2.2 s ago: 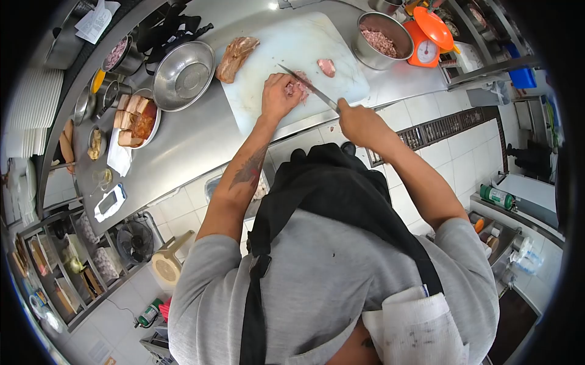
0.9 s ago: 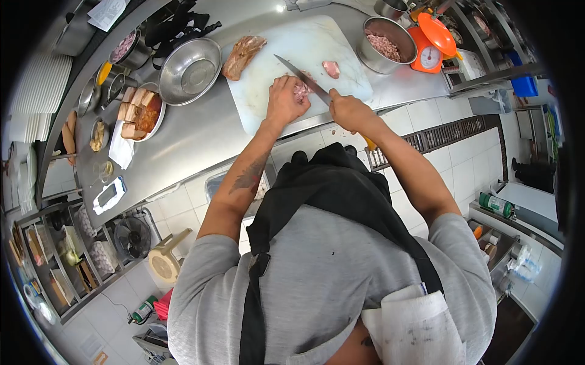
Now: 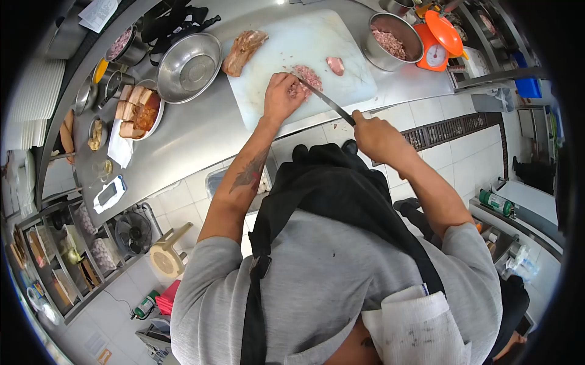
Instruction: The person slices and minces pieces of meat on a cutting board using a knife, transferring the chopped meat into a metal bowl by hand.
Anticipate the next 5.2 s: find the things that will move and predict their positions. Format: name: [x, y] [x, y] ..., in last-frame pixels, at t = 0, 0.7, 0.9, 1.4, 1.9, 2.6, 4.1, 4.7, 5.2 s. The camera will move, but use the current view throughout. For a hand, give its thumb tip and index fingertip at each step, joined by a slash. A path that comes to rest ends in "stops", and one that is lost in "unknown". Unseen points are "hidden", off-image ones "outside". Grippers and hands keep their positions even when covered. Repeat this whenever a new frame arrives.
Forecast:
chef's knife with yellow handle: [338, 109] [332, 110] [314, 96] [319, 104] [331, 113] [322, 111] [311, 109] [322, 117] [307, 103]
left hand: [299, 88]/[297, 83] [298, 88]/[296, 85] [297, 92]/[295, 87] [295, 92]/[293, 86] [296, 93]/[293, 87] [293, 95]/[291, 92] [290, 99]/[288, 96] [288, 102]/[287, 98] [286, 104]/[283, 101]
right hand: [363, 130]/[360, 120] [354, 130]/[350, 119] [331, 113]/[329, 104] [340, 125]/[338, 114] [354, 132]/[352, 122] [344, 133]/[339, 120] [333, 135]/[331, 125] [341, 136]/[343, 128] [331, 122]/[326, 110]

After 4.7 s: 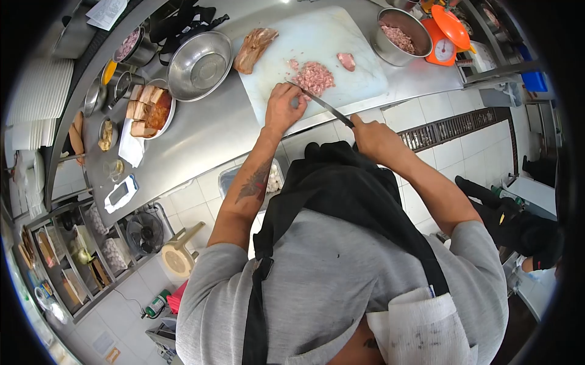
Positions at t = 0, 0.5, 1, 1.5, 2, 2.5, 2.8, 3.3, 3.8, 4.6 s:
chef's knife with yellow handle: [335, 112] [320, 98] [326, 91] [340, 85] [350, 101] [314, 90] [396, 63] [448, 100] [451, 115] [377, 106]
pile of minced pink meat: [314, 78] [314, 78] [314, 78] [320, 80] [317, 86] [311, 70] [407, 14] hidden hidden hidden
left hand: [301, 97]/[300, 93] [299, 100]/[296, 97] [286, 91]/[285, 88] [315, 75]/[312, 57] [327, 92]/[311, 60] [319, 62]/[313, 49] [413, 10]/[411, 2] [420, 12]/[415, 15] [359, 18]/[362, 18] [319, 76]/[324, 66]
right hand: [355, 130]/[356, 122] [344, 117]/[339, 105] [346, 113]/[342, 107] [353, 112]/[354, 98] [357, 117]/[354, 119] [317, 113]/[319, 114] [393, 80]/[395, 80] [445, 113]/[439, 119] [449, 125]/[443, 130] [386, 126]/[385, 129]

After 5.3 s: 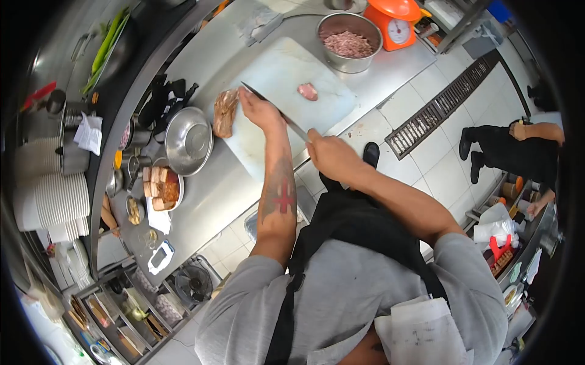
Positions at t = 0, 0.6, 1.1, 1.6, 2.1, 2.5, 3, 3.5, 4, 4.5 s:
chef's knife with yellow handle: [296, 128] [434, 99] [344, 129] [329, 142] [328, 142] [322, 139] [315, 137] [307, 133] [301, 131] [300, 121]
small pink piece of meat: [307, 91] [307, 91] [301, 110] [295, 129] [295, 129] [295, 129] [295, 128] [296, 128] [295, 127] [291, 125]
left hand: [253, 89]/[250, 83] [347, 24]/[343, 19] [301, 134]/[300, 121] [293, 132]/[290, 128] [293, 133]/[292, 131] [292, 133]/[290, 131] [293, 134]/[289, 132] [294, 136]/[291, 135] stops
right hand: [310, 145]/[316, 142] [434, 118]/[439, 125] [359, 140]/[363, 139] [349, 159]/[348, 146] [350, 158]/[348, 146] [344, 154]/[342, 142] [337, 149]/[337, 140] [330, 145]/[327, 133] [322, 142]/[317, 130] [318, 131]/[314, 122]

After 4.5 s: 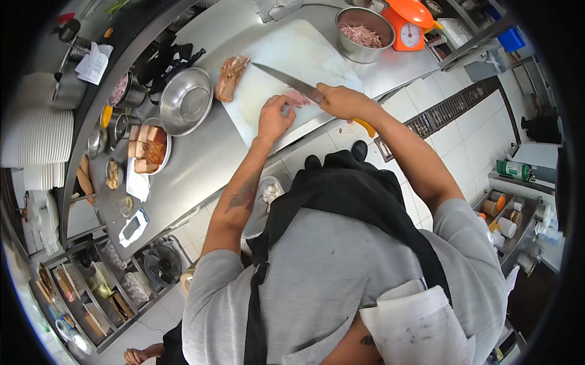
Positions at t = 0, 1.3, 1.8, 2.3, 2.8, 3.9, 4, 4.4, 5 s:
chef's knife with yellow handle: [309, 91] [335, 97] [324, 101] [316, 95] [308, 90] [298, 88] [301, 92] [295, 87] [291, 88]
left hand: [294, 112]/[292, 106] [285, 87]/[271, 80] [305, 96]/[301, 93] [304, 96]/[301, 93] [300, 96]/[297, 94] [297, 98]/[295, 95] [297, 101]/[296, 98] [293, 100]/[291, 95] [291, 102]/[288, 99]
right hand: [325, 102]/[321, 95] [343, 109]/[348, 109] [344, 115]/[343, 106] [334, 110]/[332, 102] [324, 103]/[321, 93] [304, 100]/[308, 93] [308, 107]/[313, 96] [303, 100]/[306, 90] [301, 100]/[303, 86]

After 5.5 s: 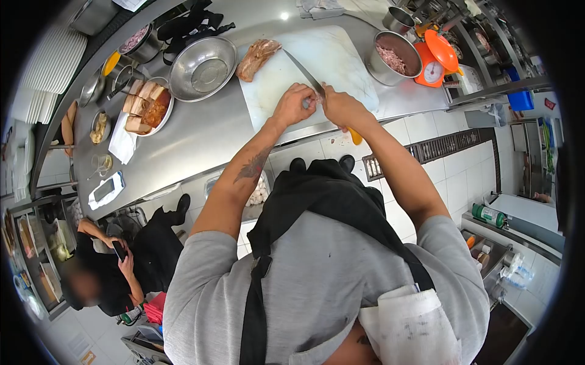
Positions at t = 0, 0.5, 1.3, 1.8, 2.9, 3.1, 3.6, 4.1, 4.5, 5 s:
chef's knife with yellow handle: [318, 89] [315, 89] [320, 86] [361, 95] [462, 111] [467, 114] [458, 76] [433, 89] [370, 110] [351, 110]
small pink piece of meat: [314, 99] [313, 101] [317, 95] [317, 95] [396, 61] hidden hidden hidden hidden hidden
browned slab of cooked meat: [257, 58] [257, 58] [257, 58] [257, 58] [257, 58] [257, 58] [257, 58] [248, 58] [308, 91] [317, 92]
left hand: [313, 104]/[312, 100] [311, 103]/[311, 99] [302, 93]/[304, 91] [311, 80]/[300, 72] [409, 51]/[403, 51] [420, 49]/[418, 48] [390, 104]/[393, 101] [313, 40]/[300, 23] [315, 96]/[313, 76] [325, 97]/[322, 78]
right hand: [326, 101]/[330, 93] [323, 104]/[329, 91] [323, 94]/[327, 93] [363, 105]/[362, 105] [460, 123]/[461, 131] [465, 125]/[465, 135] [461, 88]/[458, 90] [437, 106]/[431, 104] [376, 124]/[379, 126] [360, 129]/[363, 123]

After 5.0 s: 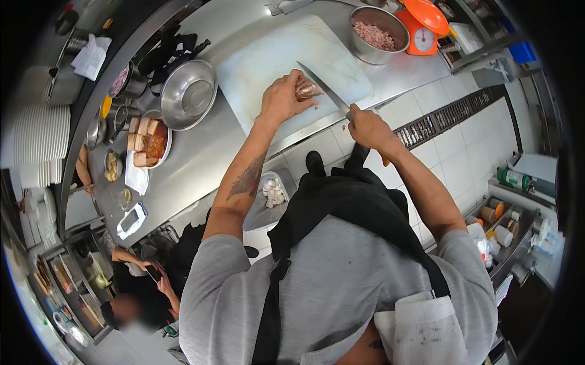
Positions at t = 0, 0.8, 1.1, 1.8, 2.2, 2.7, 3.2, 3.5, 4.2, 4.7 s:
chef's knife with yellow handle: [340, 104] [340, 97] [341, 99] [344, 89] [347, 103] [338, 103] [342, 85] [338, 92] [316, 92] [335, 78]
left hand: [310, 96]/[302, 78] [309, 90]/[308, 80] [309, 91]/[309, 80] [306, 90]/[305, 81] [305, 90]/[305, 81] [307, 90]/[305, 79] [305, 91]/[304, 81] stops
right hand: [354, 122]/[356, 114] [365, 120]/[360, 108] [361, 121]/[358, 112] [364, 110]/[358, 95] [371, 128]/[367, 113] [352, 123]/[351, 113] [346, 93]/[348, 86] [359, 113]/[355, 98] [334, 109]/[331, 100] [341, 91]/[345, 89]

